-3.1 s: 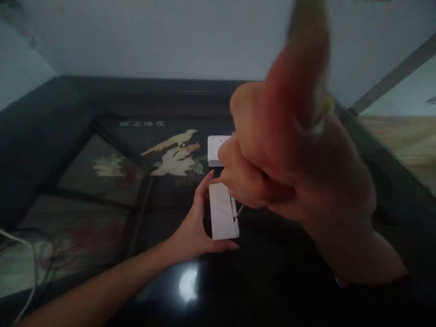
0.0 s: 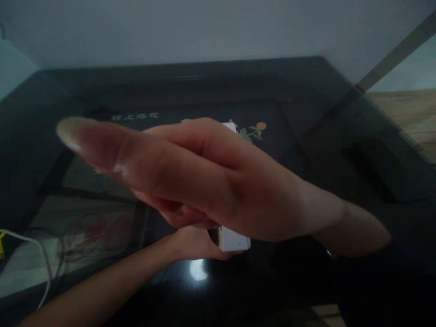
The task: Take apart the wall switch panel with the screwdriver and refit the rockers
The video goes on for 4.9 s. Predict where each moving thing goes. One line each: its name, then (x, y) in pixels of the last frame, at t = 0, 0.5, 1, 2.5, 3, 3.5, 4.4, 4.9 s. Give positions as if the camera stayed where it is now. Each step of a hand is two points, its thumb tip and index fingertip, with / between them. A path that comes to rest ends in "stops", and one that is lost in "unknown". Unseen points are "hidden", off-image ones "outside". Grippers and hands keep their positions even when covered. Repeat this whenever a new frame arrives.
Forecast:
yellow and black screwdriver: hidden hidden (275, 176) (297, 177) (299, 192) (298, 194) (296, 196) (291, 204)
white switch box with dark inner panel: (232, 236) (223, 220) (214, 196) (226, 214) (230, 213) (229, 212) (228, 211) (225, 212)
white switch rocker: hidden hidden (226, 195) (234, 209) (236, 209) (235, 210) (234, 209) (231, 210)
white switch rocker: hidden hidden (219, 183) (218, 213) (221, 213) (220, 213) (218, 212) (216, 212)
left hand: (240, 256)/(245, 240) (235, 242)/(229, 204) (230, 216)/(202, 163) (216, 239)/(213, 193) (231, 234)/(230, 185) (234, 234)/(231, 188) (230, 229)/(230, 191) (227, 230)/(229, 191)

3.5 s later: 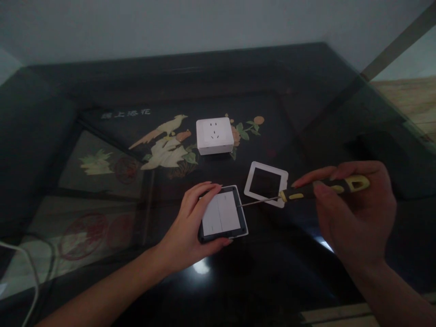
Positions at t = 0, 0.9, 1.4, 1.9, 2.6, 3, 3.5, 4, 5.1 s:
yellow and black screwdriver: (294, 194) (292, 198) (287, 205) (279, 202) (270, 198) (269, 202) (267, 205) (271, 206) (281, 198)
white switch box with dark inner panel: (222, 213) (222, 212) (218, 213) (217, 212) (215, 214) (216, 216) (216, 216) (217, 219) (218, 244)
white switch rocker: (228, 212) (227, 210) (224, 212) (224, 210) (222, 212) (222, 212) (223, 215) (222, 216) (224, 223)
white switch rocker: (212, 215) (210, 214) (208, 214) (207, 213) (205, 215) (205, 215) (206, 217) (206, 219) (203, 232)
left hand: (228, 236)/(223, 188) (224, 231)/(223, 192) (221, 232)/(222, 191) (223, 231)/(222, 193) (224, 231)/(221, 194) (224, 230)/(222, 195) (227, 238)/(223, 194) (224, 233)/(227, 198) (225, 237)/(232, 197)
right hand: (308, 183)/(335, 177) (301, 190)/(329, 185) (293, 210)/(286, 199) unknown

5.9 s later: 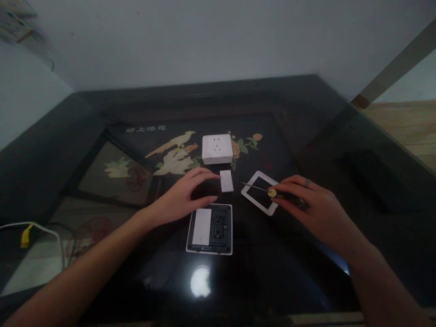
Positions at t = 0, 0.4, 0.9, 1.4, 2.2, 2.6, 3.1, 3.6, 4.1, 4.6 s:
yellow and black screwdriver: (274, 193) (276, 191) (215, 222) (162, 211) (171, 219) (173, 221) (175, 219) (183, 217) (175, 210) (173, 205)
white switch box with dark inner panel: (211, 229) (219, 231) (211, 242) (221, 227) (222, 217) (222, 217) (224, 217) (224, 219) (224, 223) (224, 223)
white switch rocker: (202, 227) (210, 229) (203, 241) (217, 226) (220, 215) (220, 216) (220, 216) (220, 217) (228, 194) hidden
left hand: (216, 198)/(223, 180) (214, 234)/(221, 202) (196, 225)/(203, 197) (157, 214)/(164, 207) (162, 227)/(175, 214) (156, 229)/(174, 216) (171, 224)/(177, 217) (179, 219)/(182, 217) (171, 213)/(174, 211) (171, 208)/(172, 207)
right hand: (275, 198)/(270, 191) (269, 201)/(268, 189) (209, 228)/(208, 215) (212, 253)/(208, 206) (219, 231)/(214, 197) (219, 230)/(213, 197) (217, 231)/(215, 200) (218, 238)/(214, 199) (221, 210)/(223, 178) (210, 191)/(209, 173)

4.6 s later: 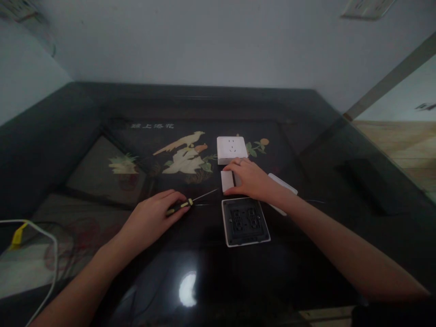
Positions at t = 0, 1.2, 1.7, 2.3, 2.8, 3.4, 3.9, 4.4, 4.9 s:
yellow and black screwdriver: (188, 203) (315, 154) (306, 175) (297, 195) (281, 193) (282, 188) stops
left hand: (187, 207)/(186, 206) (235, 197)/(240, 201) (232, 202)/(237, 198) (231, 203)/(237, 199) (226, 199)/(233, 198) stops
right hand: (224, 192)/(223, 173) (370, 138)/(334, 144) unknown

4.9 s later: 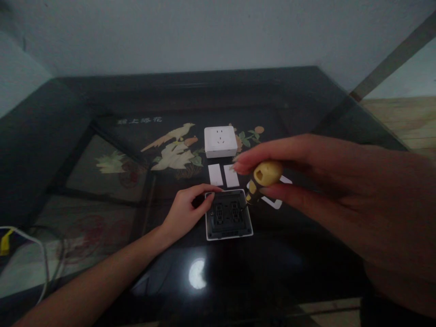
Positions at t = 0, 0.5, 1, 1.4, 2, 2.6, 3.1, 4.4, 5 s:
yellow and black screwdriver: (255, 186) (255, 186) (254, 197) (253, 191) (254, 192) (253, 192) (254, 191) (254, 187) (251, 192)
right hand: (261, 177)/(232, 161) (266, 189)/(236, 166) (266, 198)/(228, 186) (252, 188)/(233, 167) (257, 188)/(237, 170) (250, 193)/(237, 172) (246, 198)/(236, 171) (260, 185)/(229, 161) (244, 199)/(233, 171)

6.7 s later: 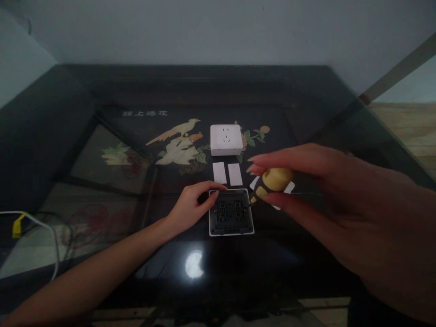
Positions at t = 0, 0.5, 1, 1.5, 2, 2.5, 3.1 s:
yellow and black screwdriver: (263, 191) (261, 192) (264, 190) (262, 190) (256, 190) (250, 218) (144, 208)
left hand: (217, 192)/(225, 190) (217, 192)/(225, 190) (217, 192)/(225, 190) (217, 192)/(225, 190) (217, 192)/(225, 190) (203, 187)/(218, 177) (139, 196)/(148, 165)
right hand: (271, 188)/(246, 172) (276, 190)/(246, 170) (274, 189)/(253, 165) (275, 186)/(250, 164) (257, 193)/(235, 168) (243, 230)/(254, 181) (230, 217)/(224, 189)

